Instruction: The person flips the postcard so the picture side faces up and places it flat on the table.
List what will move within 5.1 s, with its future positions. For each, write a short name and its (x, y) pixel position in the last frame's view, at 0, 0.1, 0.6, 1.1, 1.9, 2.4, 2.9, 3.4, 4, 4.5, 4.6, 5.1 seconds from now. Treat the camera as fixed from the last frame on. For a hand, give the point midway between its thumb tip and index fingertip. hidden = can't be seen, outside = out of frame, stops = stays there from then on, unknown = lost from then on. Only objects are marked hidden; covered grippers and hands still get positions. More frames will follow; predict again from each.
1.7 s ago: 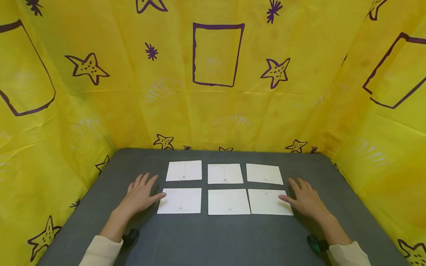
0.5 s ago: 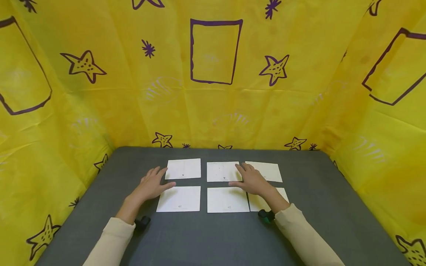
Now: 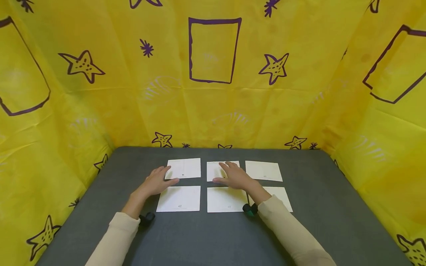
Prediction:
left hand: (171, 174) (171, 174) (170, 172) (169, 172) (168, 169) (167, 170) (163, 170) (164, 170) (165, 168) (164, 164) stops
right hand: (214, 173) (212, 172) (199, 171) (194, 170) (193, 169) (195, 168) (201, 171) (200, 169) (200, 166) (201, 160) stops

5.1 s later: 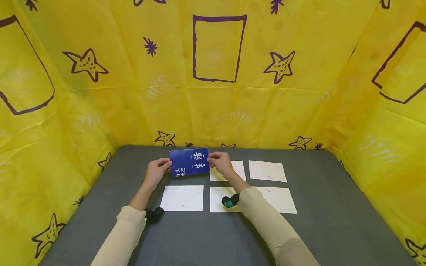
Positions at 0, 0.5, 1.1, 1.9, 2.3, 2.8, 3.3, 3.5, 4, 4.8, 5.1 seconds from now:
left hand: (168, 162) (167, 164) (169, 165) (169, 168) (168, 168) (169, 165) (183, 162) (189, 163) (201, 166) (210, 170) (210, 170)
right hand: (204, 158) (203, 160) (203, 163) (204, 167) (204, 167) (206, 165) (219, 160) (225, 159) (237, 162) (239, 167) (239, 167)

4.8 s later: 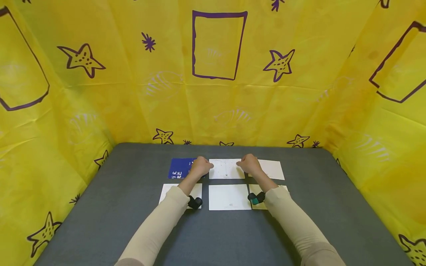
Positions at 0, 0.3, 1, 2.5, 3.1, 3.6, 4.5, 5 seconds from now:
blue postcard with small white text: (226, 168) (227, 169) (226, 166) (226, 160) stops
left hand: (208, 169) (208, 168) (206, 166) (206, 161) (205, 158) stops
right hand: (237, 166) (238, 166) (241, 165) (242, 161) (241, 158) stops

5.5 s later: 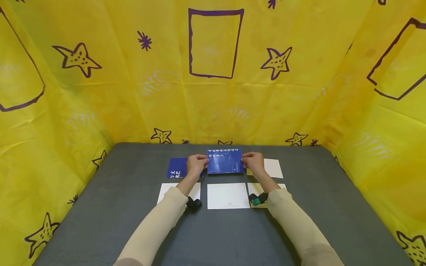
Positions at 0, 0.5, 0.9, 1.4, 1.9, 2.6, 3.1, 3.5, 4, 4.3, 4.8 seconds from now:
left hand: (206, 160) (206, 164) (204, 164) (204, 164) (209, 159) (231, 161) (244, 165) (250, 166) (250, 166) stops
right hand: (240, 159) (239, 162) (239, 164) (239, 164) (241, 162) (259, 159) (270, 163) (275, 167) (274, 169) (274, 167) (277, 167)

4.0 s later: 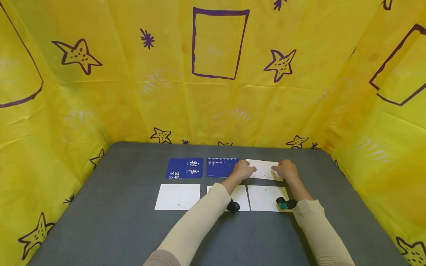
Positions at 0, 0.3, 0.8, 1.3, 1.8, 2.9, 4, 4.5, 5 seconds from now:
left hand: (251, 168) (251, 168) (248, 167) (246, 166) (246, 168) (245, 162) stops
right hand: (274, 171) (275, 170) (278, 169) (280, 166) (281, 170) (281, 163) stops

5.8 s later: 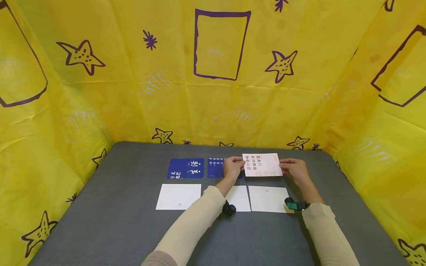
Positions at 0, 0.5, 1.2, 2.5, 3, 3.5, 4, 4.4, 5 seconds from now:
left hand: (243, 161) (244, 163) (244, 167) (233, 165) (207, 171) (184, 180) (167, 185) (159, 189) (160, 190)
right hand: (279, 164) (280, 164) (280, 169) (270, 169) (249, 174) (224, 181) (205, 190) (197, 194) (194, 194)

